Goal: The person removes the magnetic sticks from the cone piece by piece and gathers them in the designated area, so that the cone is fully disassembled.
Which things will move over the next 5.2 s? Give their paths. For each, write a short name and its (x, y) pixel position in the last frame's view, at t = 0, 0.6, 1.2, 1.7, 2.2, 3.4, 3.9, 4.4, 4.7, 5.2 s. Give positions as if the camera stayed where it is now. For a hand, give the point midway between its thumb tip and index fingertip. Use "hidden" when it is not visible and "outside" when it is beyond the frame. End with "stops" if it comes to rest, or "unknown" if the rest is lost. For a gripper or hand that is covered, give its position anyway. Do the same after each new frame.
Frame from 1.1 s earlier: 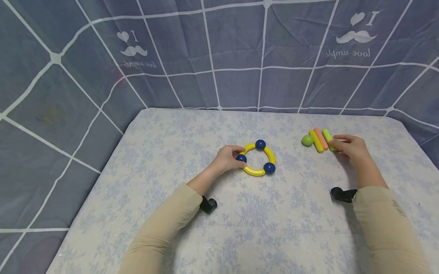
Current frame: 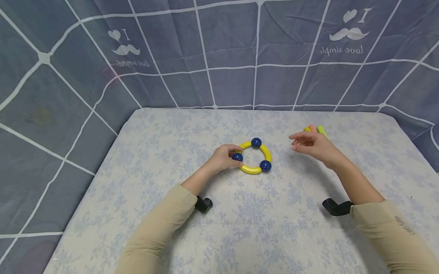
left hand: (242, 157) (245, 160) (247, 166) stops
right hand: (289, 144) (266, 162) (261, 167) stops

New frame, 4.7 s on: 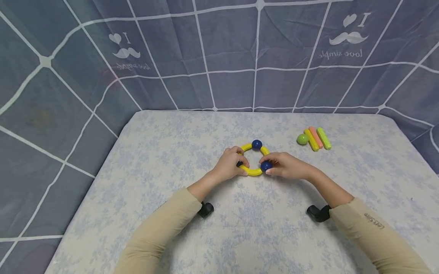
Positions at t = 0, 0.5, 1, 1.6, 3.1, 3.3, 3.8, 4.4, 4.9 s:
dark blue magnetic ball: (265, 167) (266, 168) (267, 170) (280, 164) (305, 152) stops
right hand: (260, 168) (261, 169) (262, 170) (275, 165) (299, 151) stops

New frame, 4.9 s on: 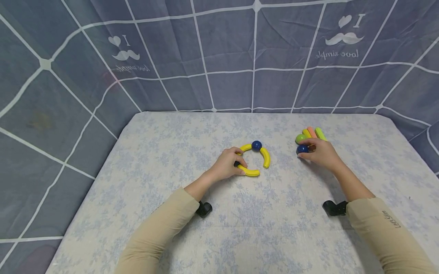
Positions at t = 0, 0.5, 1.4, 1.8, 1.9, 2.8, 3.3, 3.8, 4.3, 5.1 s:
curved yellow magnetic stick: (266, 157) (266, 157) (266, 157) (266, 157) (266, 157) (266, 157) (266, 157) (266, 159) (266, 158) (277, 164)
left hand: (244, 171) (244, 170) (244, 171) (244, 171) (244, 171) (247, 151) (254, 146) (256, 146) (255, 145) (252, 145)
right hand: (298, 149) (299, 149) (298, 149) (299, 148) (299, 147) (282, 145) (265, 152) (260, 153) (260, 155) (271, 158)

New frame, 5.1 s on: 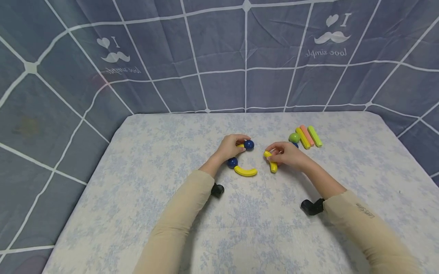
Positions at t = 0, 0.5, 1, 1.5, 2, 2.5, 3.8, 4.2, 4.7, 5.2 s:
curved yellow magnetic stick: (272, 161) (288, 159) (302, 158) (316, 152) (327, 142) (325, 138) stops
left hand: (246, 144) (240, 147) (235, 150) (234, 156) stops
right hand: (265, 156) (282, 153) (297, 150) (312, 144) (322, 134) (323, 131) (327, 129) (318, 124) (270, 150) (242, 169)

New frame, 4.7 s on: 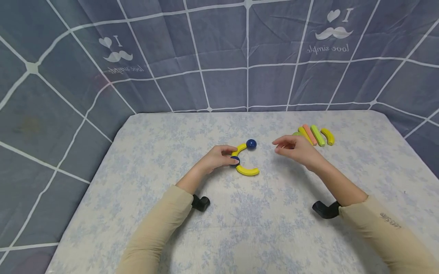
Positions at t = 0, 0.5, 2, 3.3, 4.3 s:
curved yellow magnetic stick: (247, 172) (247, 172) (244, 172) (255, 170) (293, 154)
right hand: (273, 148) (244, 167) (240, 172) (249, 169) (289, 150)

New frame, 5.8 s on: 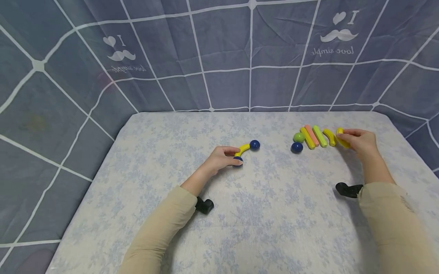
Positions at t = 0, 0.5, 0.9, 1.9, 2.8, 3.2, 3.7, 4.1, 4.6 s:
right hand: (337, 131) (336, 133) (336, 135) (265, 139) (249, 143) stops

